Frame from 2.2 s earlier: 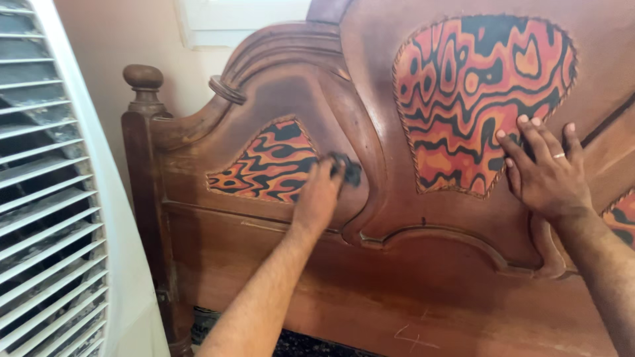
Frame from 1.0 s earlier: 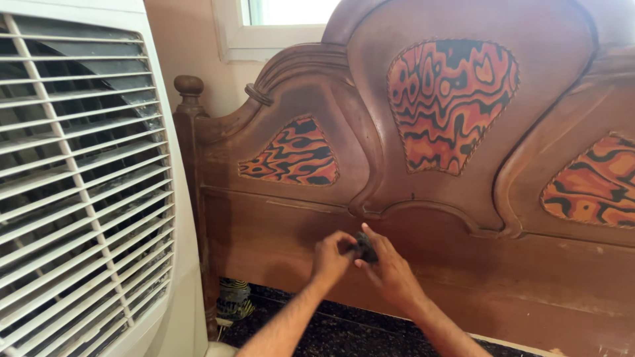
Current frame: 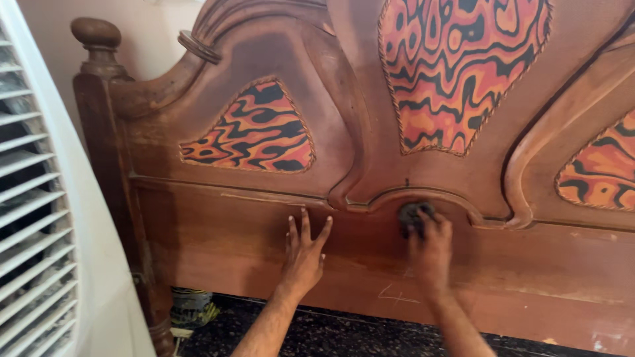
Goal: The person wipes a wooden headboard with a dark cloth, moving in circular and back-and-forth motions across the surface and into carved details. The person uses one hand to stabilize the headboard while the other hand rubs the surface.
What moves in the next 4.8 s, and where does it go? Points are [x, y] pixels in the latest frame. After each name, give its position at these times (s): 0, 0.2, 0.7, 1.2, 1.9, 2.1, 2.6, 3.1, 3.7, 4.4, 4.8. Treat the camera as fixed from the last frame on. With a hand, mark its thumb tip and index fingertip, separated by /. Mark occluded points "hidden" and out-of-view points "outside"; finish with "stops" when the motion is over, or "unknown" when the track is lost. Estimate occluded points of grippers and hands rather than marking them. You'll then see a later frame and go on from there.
dark cloth: [414, 218] [372, 227] [384, 218] [404, 216] [383, 223] [391, 221] [367, 245] [381, 254] [430, 247] [428, 240] [421, 240]
left hand: [321, 257]/[330, 219] [328, 258]/[335, 221] [325, 258]/[340, 224] [327, 260]/[342, 230] [330, 259]/[344, 230] [345, 265]/[359, 235] [329, 271]/[351, 240] [336, 267]/[360, 241] [339, 270]/[358, 239] [344, 271]/[356, 239] [344, 274]/[353, 233]
right hand: [413, 229]/[419, 209] [375, 244]/[369, 225] [385, 236]/[381, 216] [414, 230]/[409, 210] [387, 246]/[375, 228] [405, 245]/[386, 227] [383, 266]/[368, 248] [391, 268]/[391, 252] [435, 267]/[429, 251] [429, 262]/[428, 244] [430, 256]/[426, 240]

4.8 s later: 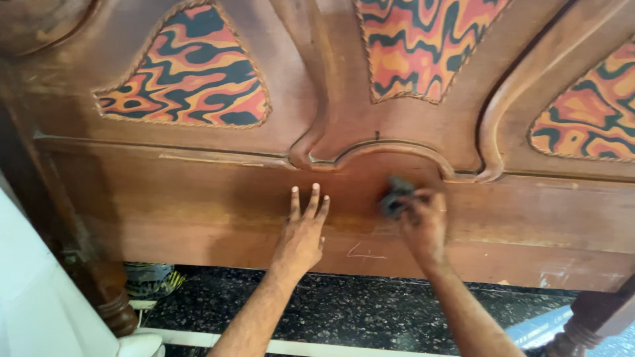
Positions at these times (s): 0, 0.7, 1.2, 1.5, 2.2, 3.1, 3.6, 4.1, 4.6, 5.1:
dark cloth: [397, 198] [395, 171] [379, 175] [344, 176] [463, 163] [471, 164] [460, 166] [522, 182] [488, 175] [465, 165]
left hand: [318, 240]/[326, 197] [314, 239]/[322, 200] [315, 239]/[324, 201] [320, 227]/[326, 194] [314, 224]/[317, 177] [314, 226]/[318, 184] [313, 227]/[317, 188] stops
right hand: [406, 213]/[402, 198] [399, 191]/[399, 170] [372, 197]/[384, 174] [353, 203]/[350, 185] [453, 188]/[464, 169] [467, 177]/[482, 173] [465, 171]/[470, 172] [538, 175]/[522, 174] [502, 176]/[504, 167] [458, 177]/[465, 168]

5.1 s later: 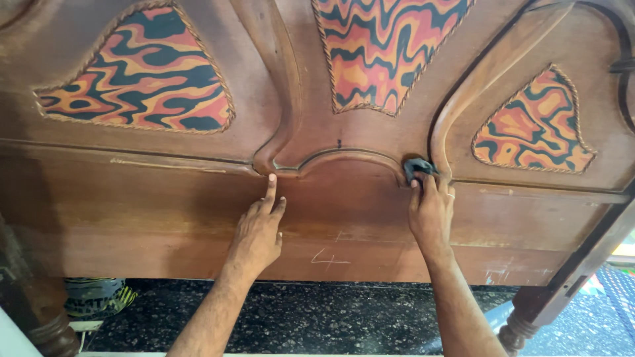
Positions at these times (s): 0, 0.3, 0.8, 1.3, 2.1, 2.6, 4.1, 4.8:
dark cloth: [419, 172] [426, 169] [414, 171] [403, 167] [365, 201] [367, 214] [364, 205] [350, 201]
left hand: [276, 235]/[281, 198] [274, 236]/[280, 198] [275, 235]/[280, 201] [274, 238]/[278, 208] [273, 234]/[277, 185] [276, 237]/[282, 189] [270, 242]/[286, 195] [268, 241]/[286, 195]
right hand: [413, 182]/[419, 174] [427, 180]/[435, 164] [417, 184]/[423, 165] [405, 182]/[408, 162] [368, 219]/[366, 201] [361, 227]/[371, 214] [356, 218]/[362, 206] [350, 217]/[350, 201]

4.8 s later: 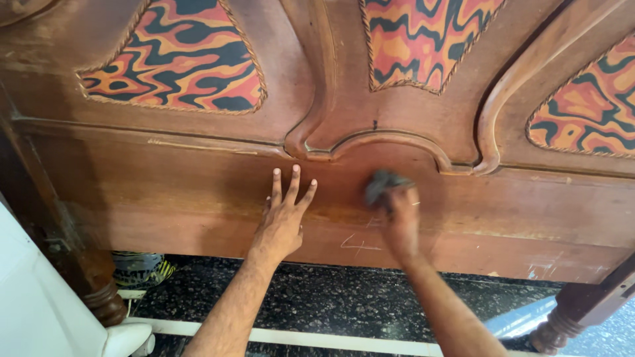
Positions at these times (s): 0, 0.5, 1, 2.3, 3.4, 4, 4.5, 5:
dark cloth: [384, 188] [414, 166] [341, 204] [416, 201] [333, 180] [334, 143] [328, 157] [330, 150]
left hand: [296, 226]/[316, 181] [295, 227]/[315, 182] [296, 227]/[316, 182] [295, 227]/[311, 184] [332, 197]/[333, 189] [328, 176]/[330, 142] [323, 160]/[326, 154] [320, 162]/[317, 158]
right hand: [384, 206]/[384, 189] [408, 178]/[415, 165] [355, 216]/[347, 204] [402, 220]/[416, 203] [380, 212]/[391, 174] stops

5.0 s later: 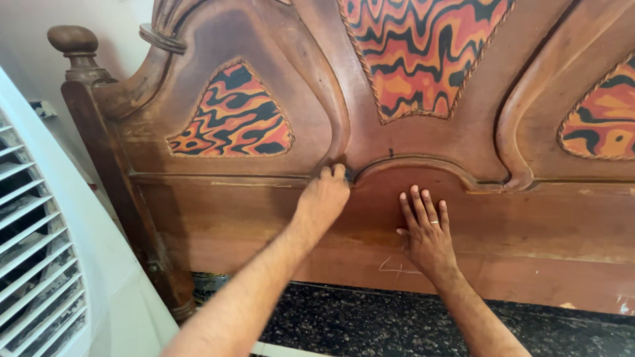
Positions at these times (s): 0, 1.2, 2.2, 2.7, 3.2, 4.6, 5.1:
dark cloth: [344, 175] [329, 148] [280, 68] [285, 68] [251, 11] [305, 99] [263, 123]
left hand: [336, 186]/[333, 183] [325, 159]/[326, 153] [273, 94]/[276, 73] [276, 77]/[287, 61] [251, 25]/[244, 3] [303, 115]/[308, 102] [250, 140]/[255, 121]
right hand: [400, 228]/[404, 194] [335, 149]/[334, 118] [325, 159]/[324, 126] [323, 156]/[322, 123] [323, 156]/[322, 123] [327, 156]/[324, 124] [328, 156]/[320, 128]

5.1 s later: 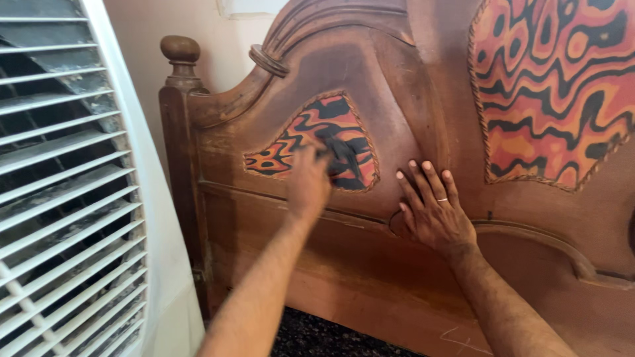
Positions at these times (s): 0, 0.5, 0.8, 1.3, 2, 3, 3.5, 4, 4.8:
dark cloth: [339, 157] [312, 134] [303, 157] [381, 191] [312, 201] [336, 216] [247, 187] [210, 171] [349, 207]
left hand: [321, 171]/[332, 153] [297, 145]/[309, 131] [322, 171]/[307, 150] [378, 216]/[379, 191] [299, 221]/[308, 204] [330, 222]/[328, 211] [242, 192]/[239, 182] [219, 183]/[213, 180] [348, 228]/[356, 217]

